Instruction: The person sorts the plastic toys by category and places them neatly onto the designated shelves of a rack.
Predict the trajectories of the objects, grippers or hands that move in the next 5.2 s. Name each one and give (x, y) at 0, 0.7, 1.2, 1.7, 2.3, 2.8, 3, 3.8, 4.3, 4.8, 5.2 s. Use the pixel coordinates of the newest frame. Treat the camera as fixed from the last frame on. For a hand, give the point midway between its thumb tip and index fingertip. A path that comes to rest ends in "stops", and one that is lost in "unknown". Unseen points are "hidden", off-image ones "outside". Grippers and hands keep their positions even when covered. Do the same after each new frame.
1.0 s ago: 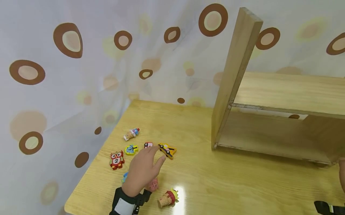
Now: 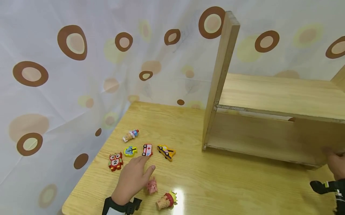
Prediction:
wooden shelf rack: (278, 106) (259, 106) (247, 105) (238, 108) (233, 109) stops
blue owl toy: (128, 180) (128, 180) (128, 180) (128, 180) (128, 180) (128, 180) (128, 180) (132, 178) (133, 177) (134, 177) (133, 181)
left hand: (157, 160) (153, 160) (151, 159) (153, 159) (150, 156) (139, 149) (142, 152) (139, 173) stops
right hand: (330, 140) (301, 145) (288, 144) (279, 146) (274, 146) stops

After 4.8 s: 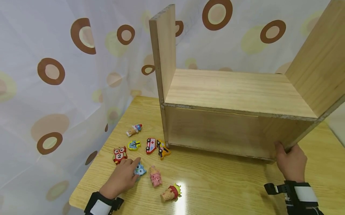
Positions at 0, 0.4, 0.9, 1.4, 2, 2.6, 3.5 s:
blue owl toy: (139, 170) (139, 174) (154, 157) (183, 141) (188, 135) (187, 133) hidden
left hand: (146, 166) (145, 167) (160, 152) (187, 136) (192, 130) (186, 129) unknown

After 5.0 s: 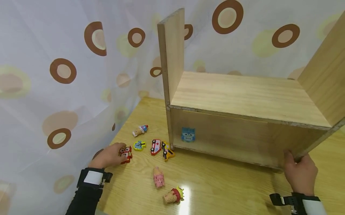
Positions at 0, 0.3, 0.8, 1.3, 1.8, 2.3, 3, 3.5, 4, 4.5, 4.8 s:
red owl toy: (126, 154) (126, 154) (125, 155) (125, 156) (136, 149) (176, 151) (213, 136) (211, 134) (210, 137) stops
left hand: (133, 149) (132, 149) (132, 151) (131, 150) (144, 147) (183, 148) (215, 133) (212, 131) (210, 134) stops

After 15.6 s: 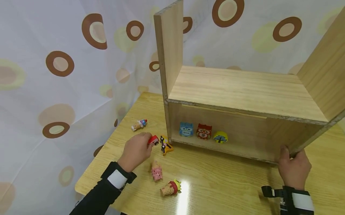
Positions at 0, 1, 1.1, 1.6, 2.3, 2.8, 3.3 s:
red and white ambulance toy: (154, 141) (242, 148) (248, 146) (253, 140) (249, 142) (248, 144) hidden
left hand: (157, 140) (235, 143) (239, 142) (246, 138) (244, 140) (243, 142) (246, 143)

